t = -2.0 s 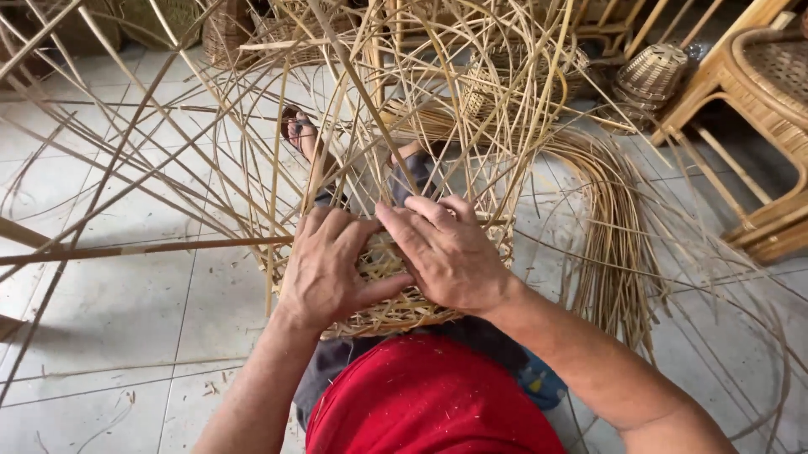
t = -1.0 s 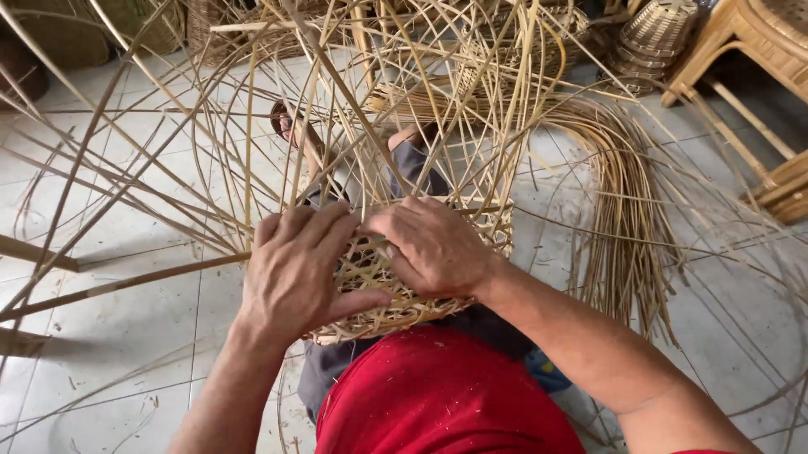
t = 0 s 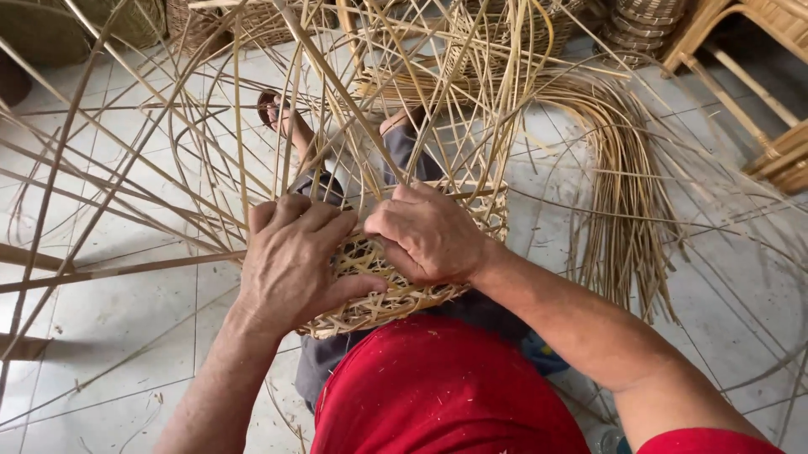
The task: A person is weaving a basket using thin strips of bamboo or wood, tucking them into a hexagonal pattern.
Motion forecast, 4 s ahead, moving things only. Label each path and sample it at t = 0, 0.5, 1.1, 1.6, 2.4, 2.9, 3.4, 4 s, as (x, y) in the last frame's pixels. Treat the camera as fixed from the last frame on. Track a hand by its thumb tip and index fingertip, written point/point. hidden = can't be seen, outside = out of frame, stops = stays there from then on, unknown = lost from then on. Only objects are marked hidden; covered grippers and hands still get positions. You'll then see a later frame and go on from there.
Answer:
partly woven hexagonal basket: (383, 265) (375, 260) (378, 263) (380, 255) (393, 245) (400, 244) (399, 243) (379, 247)
long flat brown bamboo strip: (196, 260) (174, 275) (153, 298) (146, 279) (221, 239) (242, 239) (224, 247) (244, 258)
left hand: (392, 291)/(354, 224) (321, 302)/(301, 286) (285, 298)/(265, 252) outside (342, 284)/(343, 267) (350, 170)/(358, 158) (361, 124)/(325, 122) (151, 186)/(188, 156)
right hand: (377, 234)/(373, 233) (386, 225)/(362, 213) (383, 231)/(358, 215) (384, 232)/(357, 212) (386, 210)/(362, 190) (389, 206)/(380, 192) (363, 206)/(352, 194) (367, 211)/(344, 201)

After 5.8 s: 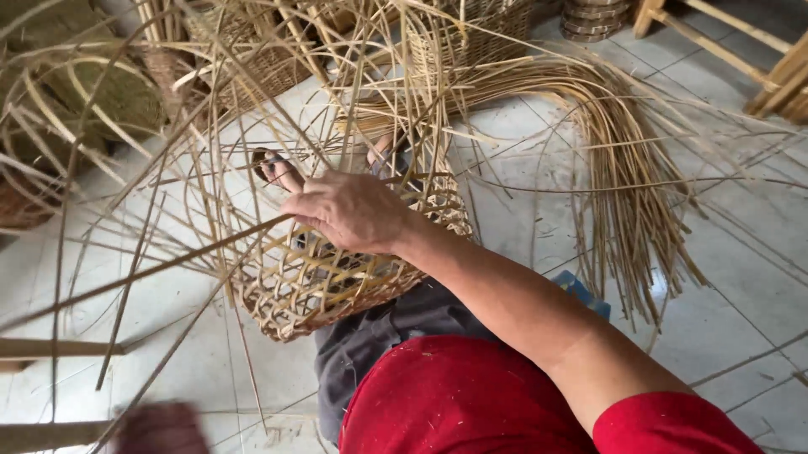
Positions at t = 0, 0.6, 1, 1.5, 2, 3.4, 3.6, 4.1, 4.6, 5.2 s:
partly woven hexagonal basket: (347, 259) (357, 262) (363, 264) (357, 276) (355, 274) (348, 285) (353, 282) (349, 286) stops
long flat brown bamboo strip: (183, 259) (185, 279) (180, 274) (158, 295) (162, 284) (149, 276) (157, 282) (154, 286) (167, 280) (171, 294)
left hand: (162, 403)/(164, 401) (282, 259)/(268, 245) (278, 279)/(279, 275) (310, 191)/(303, 207) (337, 298)/(298, 226) (358, 290)/(317, 264) (357, 282)/(316, 259) (343, 288)/(293, 267) (359, 276)/(321, 260) (363, 281)/(314, 271)
right hand: (296, 213)/(283, 205) (301, 226)/(294, 220) (310, 231)/(293, 228) (299, 245)/(314, 246) (305, 215)/(291, 230) (351, 170)/(330, 207) (354, 178)/(337, 213) (313, 265)/(306, 246) (332, 279)/(349, 249) (320, 237)/(341, 249)

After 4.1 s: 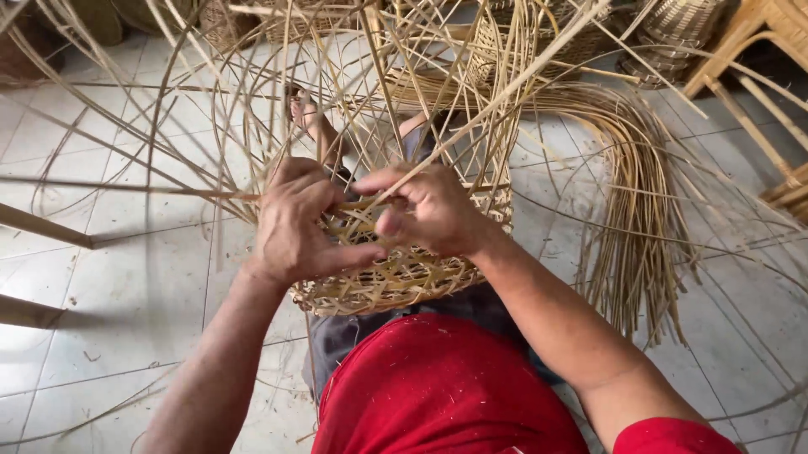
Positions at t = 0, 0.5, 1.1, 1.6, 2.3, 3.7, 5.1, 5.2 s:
long flat brown bamboo strip: (202, 193) (214, 191) (215, 207) (207, 207) (207, 208) (233, 200) (216, 181) (213, 178)
left hand: (390, 250)/(342, 213) (408, 242)/(370, 214) (409, 248)/(357, 223) (404, 230)/(354, 227) (414, 237)/(361, 228) (380, 191)/(354, 215) (388, 195)/(359, 221) (390, 195)/(358, 219)
right hand: (375, 219)/(362, 196) (381, 237)/(400, 211) (384, 191)/(397, 209) (379, 179)/(388, 199) (379, 176)/(388, 200) (427, 179)/(397, 178) (435, 170)/(420, 96) (440, 172)/(416, 85)

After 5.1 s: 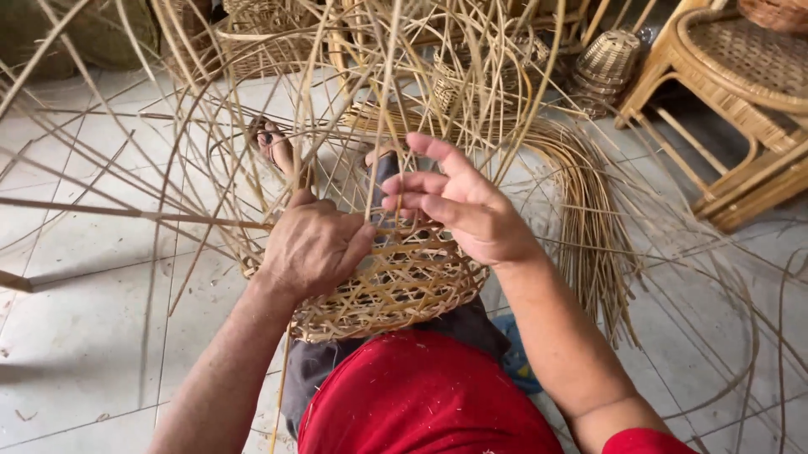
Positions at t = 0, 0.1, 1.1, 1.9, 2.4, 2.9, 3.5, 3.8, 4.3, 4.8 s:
partly woven hexagonal basket: (376, 271) (378, 271) (369, 259) (368, 261) (360, 252) (375, 257) (375, 278) (380, 287) stops
long flat brown bamboo strip: (202, 219) (199, 216) (118, 196) (119, 203) (106, 195) (132, 209) (186, 219) (200, 228) (210, 222) (202, 225)
left hand: (374, 228)/(344, 253) (376, 227)/(344, 252) (355, 194)/(341, 230) (356, 201)/(335, 231) (346, 191)/(333, 223) (360, 204)/(341, 223) (366, 221)/(331, 253) (367, 228)/(335, 256) (363, 230)/(333, 257) (373, 235)/(344, 259)
right hand: (423, 204)/(404, 138) (429, 206)/(403, 129) (690, 63)/outside (777, 115)/(576, 86) unknown

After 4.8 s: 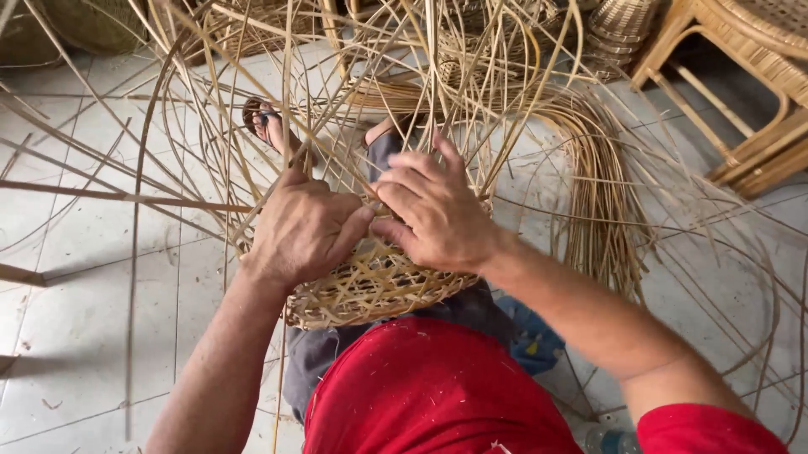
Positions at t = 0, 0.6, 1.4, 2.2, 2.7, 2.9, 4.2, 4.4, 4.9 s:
partly woven hexagonal basket: (376, 262) (372, 268) (390, 256) (389, 258) (382, 256) (381, 261) (378, 254) (378, 247) (385, 243)
long flat brown bamboo strip: (196, 204) (207, 215) (232, 211) (238, 201) (226, 199) (228, 200) (193, 192) (199, 177) (211, 206)
left hand: (371, 209)/(344, 235) (388, 213)/(357, 234) (394, 195)/(367, 222) (402, 186)/(373, 224) (393, 196)/(366, 219) (397, 198)/(363, 222) (350, 225)/(308, 183) (353, 200)/(317, 180) (354, 191)/(317, 199)
right hand: (370, 224)/(379, 199) (394, 216)/(374, 190) (460, 209)/(452, 175) (428, 196)/(432, 166) (404, 205)/(381, 178) (399, 214)/(381, 173) (381, 214)/(389, 210) (388, 204)/(398, 197) (378, 198)/(392, 177)

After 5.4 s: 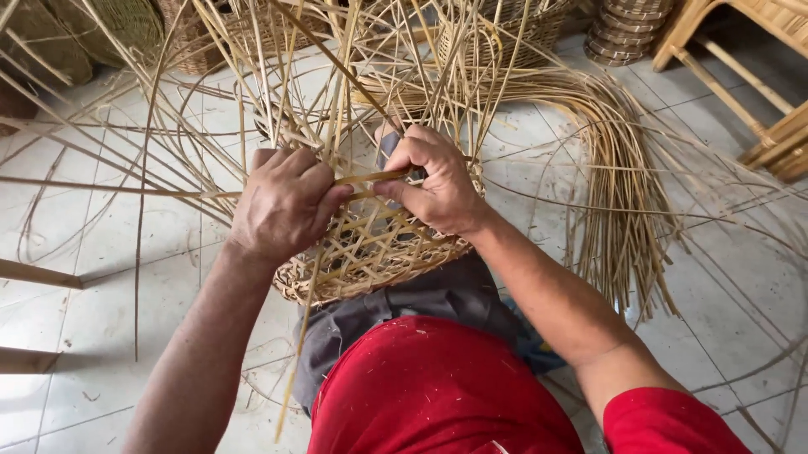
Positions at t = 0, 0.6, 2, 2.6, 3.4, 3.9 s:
long flat brown bamboo strip: (202, 194) (187, 203) (205, 261) (205, 220) (227, 263) (275, 289)
left hand: (355, 179)/(323, 192) (341, 190)/(306, 200) (323, 153)/(332, 150) (312, 116)/(295, 116) (34, 289)/(89, 235) (106, 365)/(207, 311)
right hand: (369, 188)/(386, 179) (371, 196)/(376, 184) (361, 207)/(360, 197) (348, 196)/(349, 193) (344, 195)/(351, 187) (346, 201)/(348, 194)

